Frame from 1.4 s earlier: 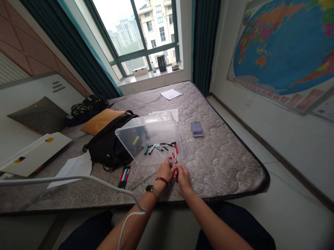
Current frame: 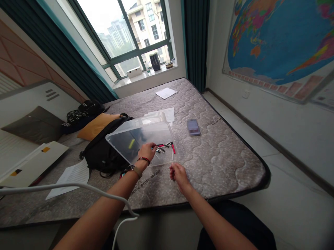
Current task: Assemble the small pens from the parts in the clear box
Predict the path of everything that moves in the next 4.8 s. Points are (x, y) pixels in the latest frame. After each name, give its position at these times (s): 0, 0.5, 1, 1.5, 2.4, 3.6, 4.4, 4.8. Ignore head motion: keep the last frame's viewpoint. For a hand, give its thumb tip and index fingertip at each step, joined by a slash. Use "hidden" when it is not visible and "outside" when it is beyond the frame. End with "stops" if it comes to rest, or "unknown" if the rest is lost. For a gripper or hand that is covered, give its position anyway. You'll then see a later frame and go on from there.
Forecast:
red pen with black ends: (123, 181) (123, 181) (123, 181) (123, 181) (155, 183) (146, 184) (149, 181) (150, 182)
left hand: (157, 146)/(156, 147) (158, 146)/(156, 145) (144, 177)/(147, 174) (125, 187)/(122, 186) (150, 184)/(153, 182) (143, 188)/(147, 185) stops
right hand: (172, 164)/(171, 169) (171, 164)/(170, 169) (168, 166)/(168, 171) (163, 177)/(164, 182) (160, 173)/(166, 182) unknown

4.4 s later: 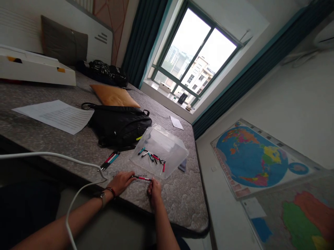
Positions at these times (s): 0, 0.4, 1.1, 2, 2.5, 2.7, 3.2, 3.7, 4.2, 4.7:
right hand: (153, 177)/(152, 184) (153, 177)/(151, 184) (153, 177)/(151, 184) (153, 176)/(152, 184) (154, 177)/(152, 184) (155, 177)/(153, 185) (159, 179)/(157, 185) (160, 179)/(159, 184) (161, 179)/(159, 181) (157, 178)/(156, 180)

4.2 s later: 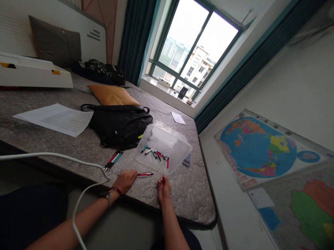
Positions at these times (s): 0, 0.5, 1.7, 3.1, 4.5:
red pen with black ends: (144, 174) (144, 174) (146, 177) (151, 176) (152, 177)
right hand: (165, 176)/(164, 177) (161, 175)/(161, 176) (156, 173)/(153, 181) (144, 174)/(144, 181) (146, 173)/(145, 180)

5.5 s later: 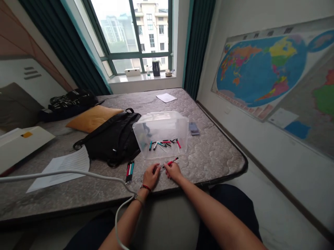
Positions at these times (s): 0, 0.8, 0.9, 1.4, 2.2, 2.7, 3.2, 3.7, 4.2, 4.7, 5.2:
left hand: (160, 167)/(159, 164) (161, 171)/(161, 171) (161, 171)/(161, 170) (161, 172)/(161, 169) (161, 171)/(161, 171) (161, 171)/(161, 172) (163, 171)/(161, 172) (161, 171)/(161, 173) (159, 170)/(160, 175) (162, 171)/(162, 171) (161, 171)/(162, 172)

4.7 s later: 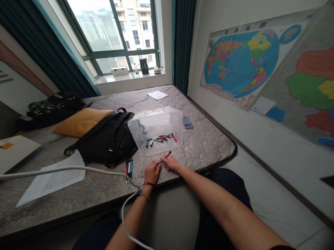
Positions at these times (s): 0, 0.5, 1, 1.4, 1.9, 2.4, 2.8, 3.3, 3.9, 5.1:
left hand: (161, 164)/(161, 165) (160, 164)/(161, 165) (160, 165)/(159, 163) (159, 164)/(160, 163) (159, 164)/(161, 163) (160, 164)/(162, 168) (157, 155)/(160, 155) (171, 154)/(169, 156) (169, 147)/(168, 149) (164, 148)/(160, 150)
right hand: (160, 157)/(164, 165) (159, 159)/(163, 166) (160, 156)/(163, 163) (160, 157)/(163, 164) (160, 158)/(163, 166) (159, 159)/(164, 166) (159, 160)/(163, 166) (159, 160)/(159, 164) (165, 160)/(164, 164) (169, 153)/(167, 158)

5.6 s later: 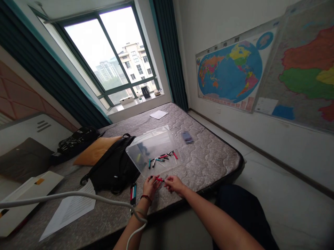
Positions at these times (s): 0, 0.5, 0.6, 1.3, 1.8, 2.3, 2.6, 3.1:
red pen with black ends: (159, 179) (155, 183) (156, 184) (155, 184) (154, 184) (149, 185) stops
left hand: (156, 176)/(154, 177) (153, 182)/(151, 183) (153, 183)/(152, 184) (153, 183)/(151, 184) (150, 183)/(150, 185) (146, 185)/(146, 186) stops
right hand: (164, 179)/(167, 181) (161, 182)/(164, 183) (161, 183)/(164, 184) (162, 182)/(165, 183) (163, 182)/(166, 182) (165, 180)/(168, 179) (164, 182)/(171, 182) (164, 157)/(166, 160)

